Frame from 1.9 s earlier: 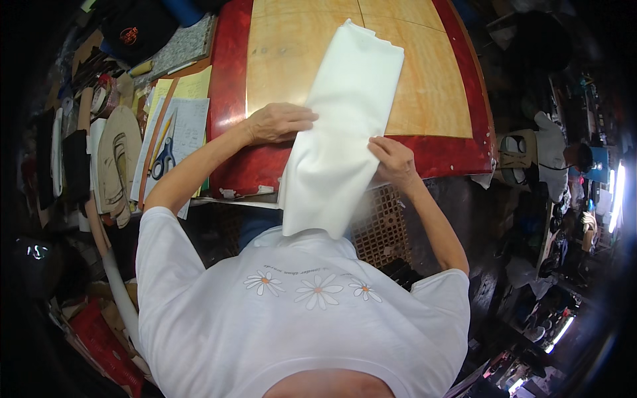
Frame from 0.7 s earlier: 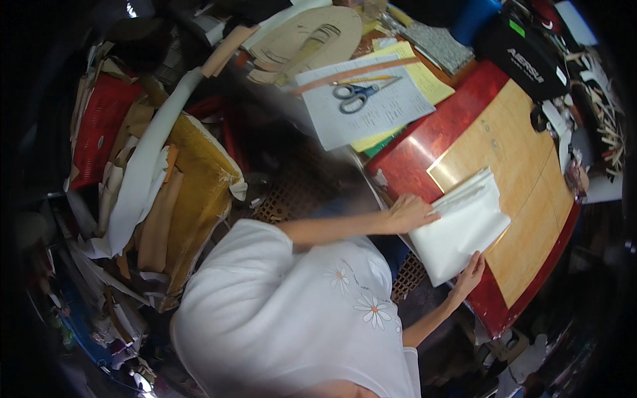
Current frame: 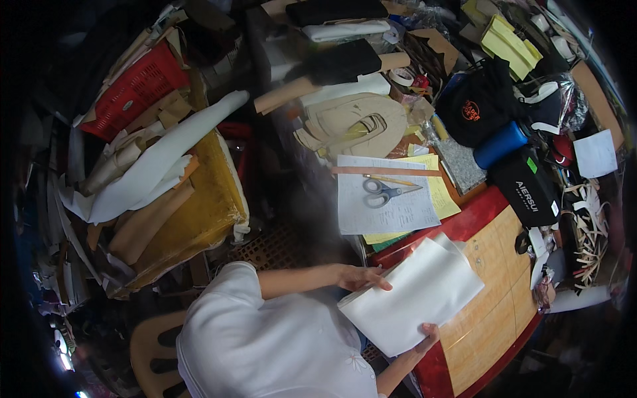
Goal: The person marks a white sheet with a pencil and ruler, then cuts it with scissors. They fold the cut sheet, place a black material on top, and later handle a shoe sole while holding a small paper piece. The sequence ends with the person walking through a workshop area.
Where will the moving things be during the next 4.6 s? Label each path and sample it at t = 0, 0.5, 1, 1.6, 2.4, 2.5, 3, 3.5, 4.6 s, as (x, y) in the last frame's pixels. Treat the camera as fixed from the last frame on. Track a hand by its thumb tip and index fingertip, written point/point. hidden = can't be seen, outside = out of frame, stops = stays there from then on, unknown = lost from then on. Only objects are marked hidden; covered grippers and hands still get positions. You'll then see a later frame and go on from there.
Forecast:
large white folded sheet: (413, 295) (400, 146) outside (338, 5) stops
blue-handled scissors: (386, 192) (386, 192) (386, 192) (386, 194) (399, 233) (398, 238) (405, 247) (402, 245) (397, 212)
yellow pencil: (392, 180) (392, 180) (392, 180) (392, 180) (392, 180) (392, 180) (392, 180) (412, 182) (428, 267)
long brown ruler strip: (386, 171) (386, 171) (386, 171) (392, 172) (389, 168) (388, 166) (395, 175) (401, 190) (407, 180)
stack of white and yellow papers: (388, 195) (388, 195) (388, 195) (387, 198) (399, 204) (402, 199) stops
left hand: (389, 288)/(397, 278) (335, 160)/(356, 126) (339, 9)/outside (386, 176)/(391, 158) (389, 171)/(393, 159) (385, 169)/(389, 159) (394, 181)/(394, 162) (399, 192)/(396, 188) (408, 191)/(406, 175)
right hand: (426, 325)/(428, 302) (434, 266)/(430, 264) (429, 263)/(429, 264) (393, 190)/(405, 196) (406, 226)/(413, 228) (406, 231)/(413, 233) (416, 239)/(425, 241) (415, 237)/(424, 237) (420, 268)/(428, 263)

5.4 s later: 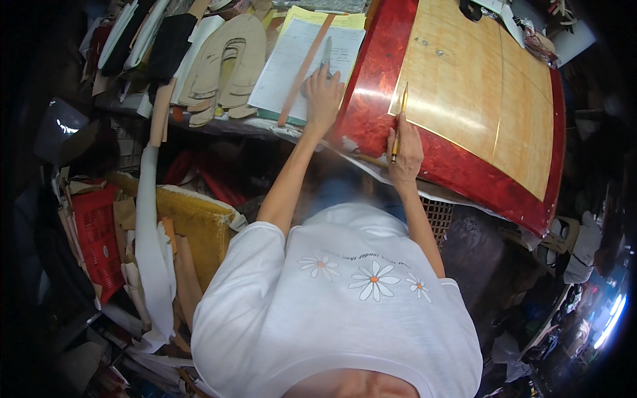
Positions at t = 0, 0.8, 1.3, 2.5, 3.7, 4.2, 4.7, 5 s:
yellow pencil: (400, 121) (389, 124) (490, 225) (426, 297) (468, 367) (520, 362) stops
left hand: (343, 85)/(337, 72) (336, 95)/(336, 86) (393, 64)/(389, 61) (525, 293)/(526, 280) (530, 357)/(533, 354) (528, 351)/(532, 348) (535, 350)/(536, 350) (529, 349)/(532, 348)
right hand: (392, 131)/(400, 114) (382, 142)/(391, 123) (497, 222)/(501, 218) (439, 302)/(434, 296) (474, 365)/(469, 365) (525, 360)/(522, 359) (529, 354)/(525, 352) (525, 355)/(523, 354)

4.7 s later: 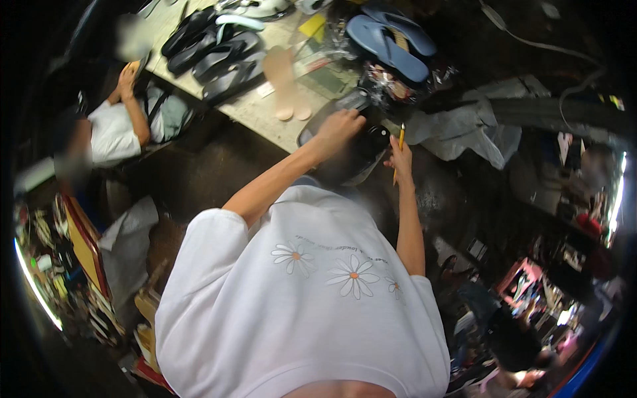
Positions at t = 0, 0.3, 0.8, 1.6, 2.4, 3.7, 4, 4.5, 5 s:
yellow pencil: (399, 146) (379, 162) (371, 136) (366, 148) (350, 134) (89, 305) (87, 318) (79, 328) (74, 313)
black slide sandal: (331, 115) (334, 131) (335, 133) (333, 93) (335, 95) hidden hidden hidden hidden
black slide sandal: (365, 153) (360, 155) (366, 152) (364, 114) (364, 111) hidden hidden hidden hidden
left hand: (352, 131)/(358, 125) (350, 147)/(348, 138) (354, 142)/(354, 138) (350, 127)/(347, 125) (347, 133)/(341, 121) (128, 247)/(129, 240) (123, 280)/(118, 274) (103, 294)/(99, 289) (94, 286)/(94, 283)
right hand: (391, 136)/(389, 140) (383, 151)/(384, 152) (382, 132)/(383, 129) (378, 147)/(380, 140) (368, 133)/(372, 129) (108, 253)/(109, 249) (107, 281)/(109, 279) (95, 293)/(96, 290) (85, 280)/(89, 280)

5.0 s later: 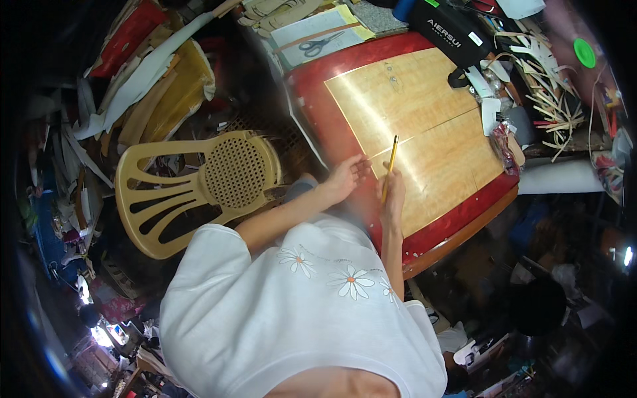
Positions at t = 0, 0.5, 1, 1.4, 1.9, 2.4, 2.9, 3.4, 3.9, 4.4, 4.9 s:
yellow pencil: (390, 167) (369, 95) (341, 44) (338, 47) (330, 45) stops
small white notched paper piece: hidden hidden hidden hidden outside outside (329, 8) (336, 5) (346, 1) (362, 17) (391, 34)
left hand: (358, 156)/(365, 157) (336, 59)/(337, 58) (316, 28)/(319, 26) (322, 37)/(326, 35) (315, 32)/(319, 25) (328, 41)/(328, 40) (340, 30)/(345, 30) (340, 14)/(342, 12) (346, 10)/(345, 15) outside outside
right hand: (391, 171)/(383, 165) (367, 100)/(364, 103) (337, 50)/(346, 51) (334, 55)/(340, 54) (347, 62)/(348, 63) (349, 64)/(349, 67) (349, 63)/(348, 66) (334, 46)/(336, 48) (356, 32)/(361, 35) (368, 60)/(370, 62) (378, 75)/(379, 80)

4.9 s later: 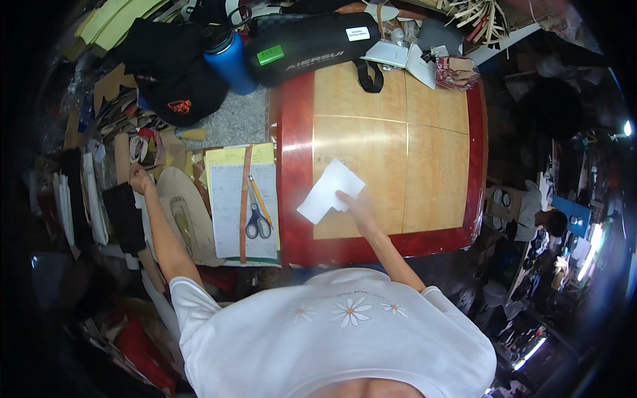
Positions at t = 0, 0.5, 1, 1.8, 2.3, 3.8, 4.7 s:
small white notched paper piece: (331, 190) (362, 221) (339, 207) (300, 199) (298, 199) (296, 198) (306, 204)
left hand: (138, 163)/(137, 164) (197, 217)/(192, 215) (155, 203)/(151, 201) (170, 156)/(166, 144) (144, 155)/(140, 148) (154, 171)/(154, 164) (152, 157)/(148, 154)
right hand: (339, 192)/(338, 185) (370, 198)/(368, 189) (359, 186)/(359, 180) (334, 194)/(338, 190) (334, 194)/(338, 192) (334, 194)/(337, 194) (326, 206)/(326, 203)

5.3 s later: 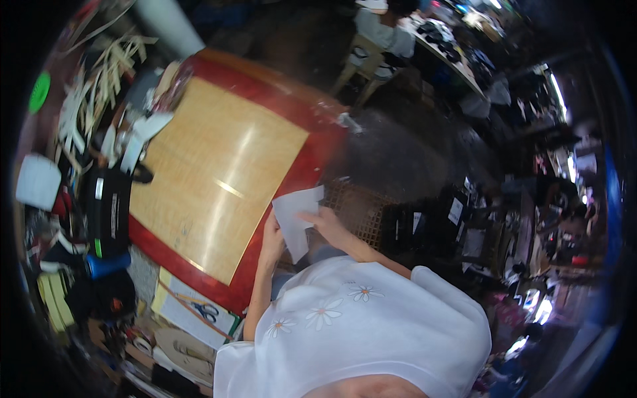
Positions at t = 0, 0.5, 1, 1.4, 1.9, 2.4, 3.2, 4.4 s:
small white notched paper piece: (297, 216) (428, 163) (420, 79) (427, 65) (464, 85) (477, 68) (475, 66) (469, 56)
slim silver pen: hidden hidden (435, 110) (472, 94) (497, 84) (497, 72) (490, 73) (485, 64)
left hand: (294, 220)/(292, 207) (399, 168)/(402, 171) (410, 87)/(410, 86) (417, 64)/(420, 64) (455, 79)/(456, 79) (470, 61)/(471, 62) (464, 51)/(464, 51) (428, 21)/(424, 21)
right hand: (300, 215)/(293, 213) (434, 164)/(429, 164) (452, 111)/(451, 108) (486, 127)/(478, 126) (492, 79)/(486, 83) (493, 69)/(489, 72) (481, 67)/(483, 67) (477, 58)/(478, 59)

